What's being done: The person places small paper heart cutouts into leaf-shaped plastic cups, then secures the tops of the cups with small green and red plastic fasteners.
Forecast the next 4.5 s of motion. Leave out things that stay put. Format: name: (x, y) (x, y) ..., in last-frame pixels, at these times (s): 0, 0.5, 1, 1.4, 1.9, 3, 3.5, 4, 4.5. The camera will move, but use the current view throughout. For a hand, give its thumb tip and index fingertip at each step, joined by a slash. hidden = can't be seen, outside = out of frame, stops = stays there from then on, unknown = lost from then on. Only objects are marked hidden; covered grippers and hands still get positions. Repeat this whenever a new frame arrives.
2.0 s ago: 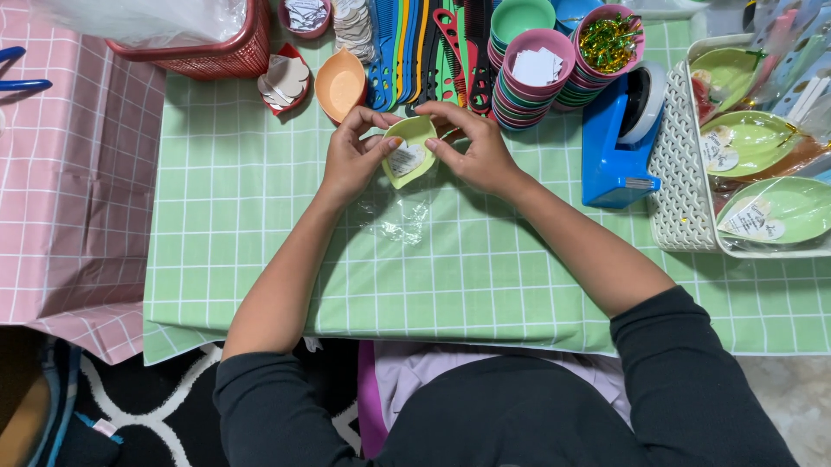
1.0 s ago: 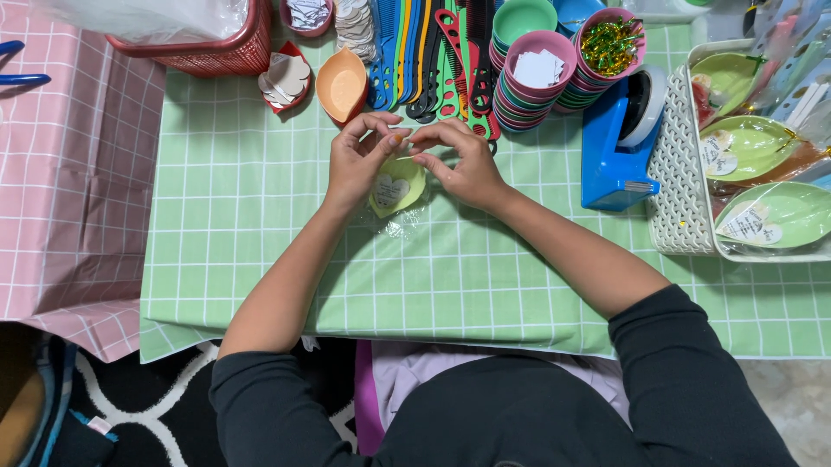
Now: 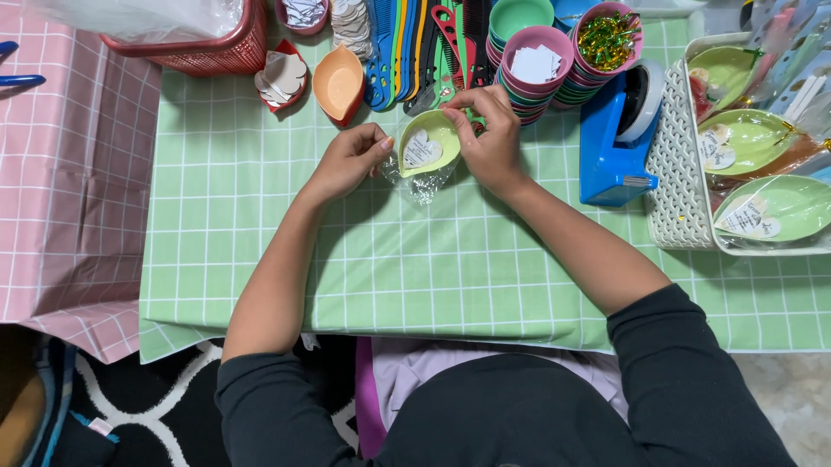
green leaf-shaped cup with paper heart in clear bag: (427, 144) (418, 170) (417, 177) (410, 171) (405, 151) (496, 175) (493, 199) (495, 196) (491, 210)
left hand: (389, 137)/(387, 155) (382, 125)/(415, 124) (405, 139)/(427, 127) (399, 136)/(420, 128) (378, 121)/(399, 113) (475, 136)/(489, 116) (496, 151)/(494, 140) (495, 151)/(490, 151) (498, 158)/(498, 157)
right hand: (444, 107)/(449, 108) (424, 132)/(429, 129) (426, 131)/(430, 129) (444, 115)/(444, 112) (448, 106)/(453, 87) (531, 133)/(514, 124) (513, 143)/(498, 148) (526, 139)/(503, 153) (512, 147)/(494, 170)

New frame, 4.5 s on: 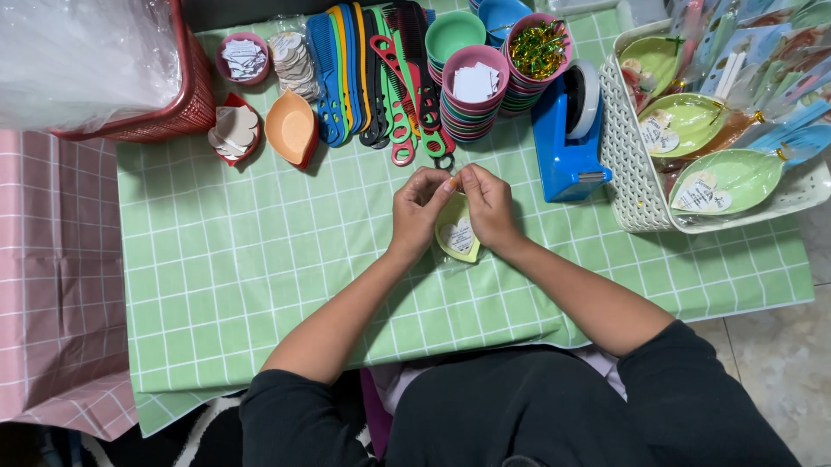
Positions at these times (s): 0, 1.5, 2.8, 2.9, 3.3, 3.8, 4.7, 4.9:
green leaf-shaped cup with paper heart in clear bag: (457, 230) (471, 237) (464, 228) (467, 233) (471, 252) stops
left hand: (454, 180)/(454, 179) (457, 185)/(461, 183) (468, 192)/(472, 166) (471, 198)/(477, 180) (471, 220)/(477, 215) stops
right hand: (466, 167)/(454, 191) (463, 191)/(454, 200) (474, 185)/(452, 191) (474, 184)/(448, 180) (459, 205)/(432, 196) (517, 136)/(505, 130) (561, 33)/(558, 24) (567, 30)/(564, 25)

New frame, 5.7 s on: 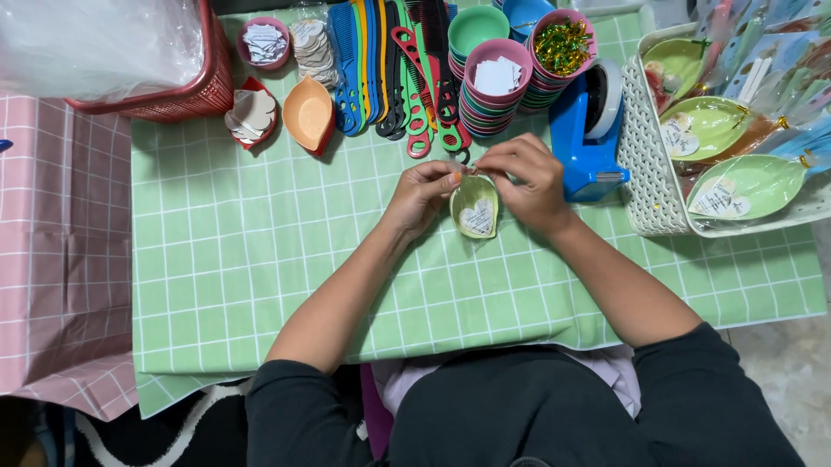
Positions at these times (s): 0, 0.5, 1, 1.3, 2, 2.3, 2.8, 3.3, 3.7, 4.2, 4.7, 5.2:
green leaf-shaped cup with paper heart in clear bag: (474, 208) (469, 214) (471, 216) (468, 217) (468, 223) (469, 220) (471, 219) (467, 215) (469, 220) (465, 224) (470, 214) (471, 210)
small green metallic twist tie: (471, 167) (464, 177) (465, 179) (466, 177) (465, 178) (467, 174) (466, 174) (463, 173) (466, 182) (464, 188) (468, 173) (471, 171)
right hand: (479, 160)/(478, 165) (467, 171)/(465, 178) (461, 180)/(468, 165) (461, 179)/(468, 167) (466, 176)/(469, 177) (468, 172)/(472, 169) (468, 171)/(474, 171) (466, 176)/(467, 178) (464, 183)/(474, 163) (462, 187)/(464, 177) (467, 175)/(470, 173) (472, 168)/(474, 171)

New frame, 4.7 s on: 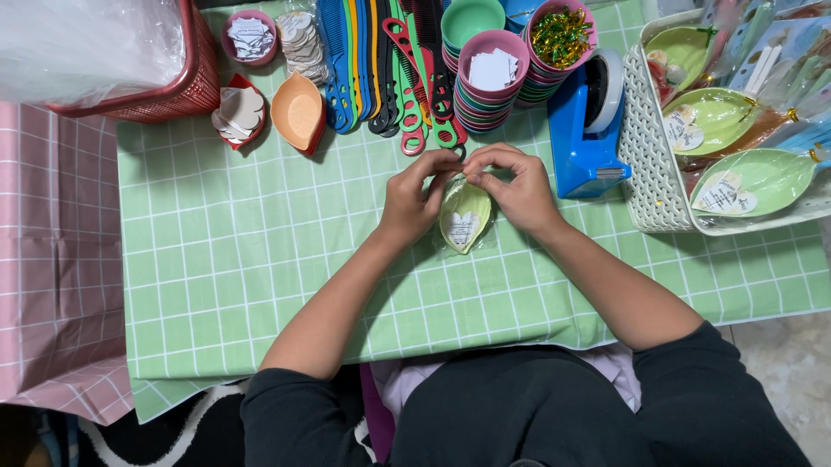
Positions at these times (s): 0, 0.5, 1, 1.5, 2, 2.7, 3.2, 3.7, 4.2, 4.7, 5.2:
green leaf-shaped cup with paper heart in clear bag: (465, 215) (466, 211) (463, 215) (465, 217) (469, 211) (461, 209) (461, 224) (462, 231) (461, 223) (457, 232) (460, 219)
small green metallic twist tie: (462, 173) (465, 170) (460, 180) (461, 180) (470, 169) (465, 173) (475, 183) (475, 186) (472, 179) (455, 190) (458, 180)
left hand: (452, 170)/(460, 156) (453, 169)/(456, 158) (458, 174)/(457, 177) (458, 174)/(461, 165) (464, 181)/(471, 176) (466, 184)/(460, 167) (477, 186)/(468, 186) (473, 186)/(461, 193) (462, 175)/(466, 174) (455, 175)/(452, 181) (450, 167)/(451, 161)
right hand: (461, 175)/(464, 173) (466, 168)/(468, 171) (459, 177)/(464, 181) (462, 173)/(465, 177) (470, 163)/(474, 159) (472, 159)/(471, 154) (471, 162)/(479, 174) (478, 157)/(479, 175) (482, 154)/(482, 166) (451, 189)/(472, 150) (460, 175)/(484, 146)

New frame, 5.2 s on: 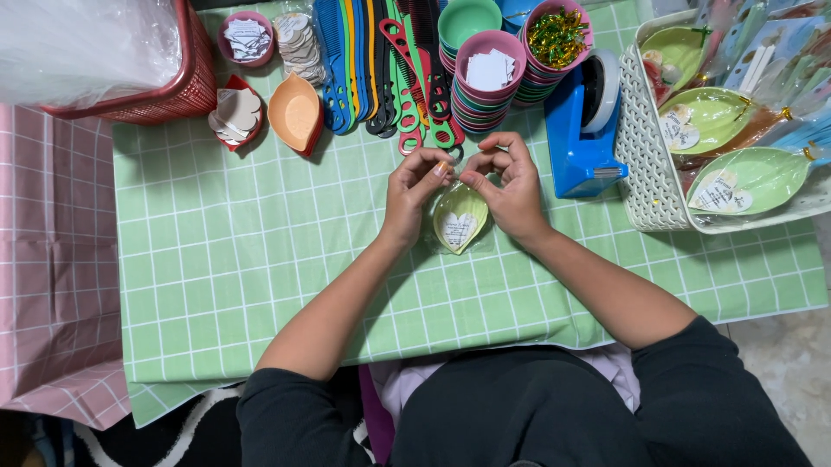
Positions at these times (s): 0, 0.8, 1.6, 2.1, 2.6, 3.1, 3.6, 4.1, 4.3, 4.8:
green leaf-shaped cup with paper heart in clear bag: (458, 218) (457, 217) (459, 216) (459, 217) (463, 216) (474, 208) (471, 197) (460, 231) (463, 237) (467, 222)
small green metallic twist tie: (456, 179) (462, 181) (462, 173) (462, 177) (464, 176) (474, 166) (475, 164) hidden hidden hidden
left hand: (449, 166)/(449, 161) (459, 172)/(454, 164) (456, 170)/(456, 160) (458, 178)/(456, 159) (458, 177)/(461, 173) (463, 190)/(474, 174) (472, 190)/(477, 173) (473, 186)/(467, 178) (469, 192)/(463, 195) (473, 187)/(470, 182)
right hand: (458, 175)/(482, 145) (460, 175)/(455, 157) (461, 170)/(467, 165) (460, 175)/(468, 170) (464, 172)/(469, 169) (475, 158)/(480, 152) (477, 155)/(480, 144) (463, 165)/(464, 166) (462, 171)/(463, 176) (475, 159)/(474, 159)

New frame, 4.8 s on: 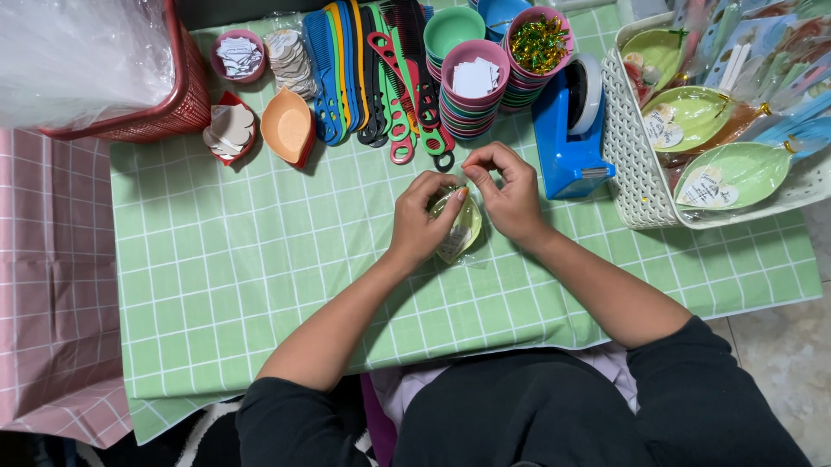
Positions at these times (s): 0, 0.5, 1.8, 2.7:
green leaf-shaped cup with paper heart in clear bag: (458, 226) (467, 210) (687, 134) (703, 139)
left hand: (463, 191)/(459, 186) (455, 192)/(458, 171) (463, 204)/(466, 198) (397, 164)/(401, 158)
right hand: (462, 164)/(462, 163) (468, 173)/(473, 164) (738, 102)/(766, 77) (443, 238)/(436, 181)

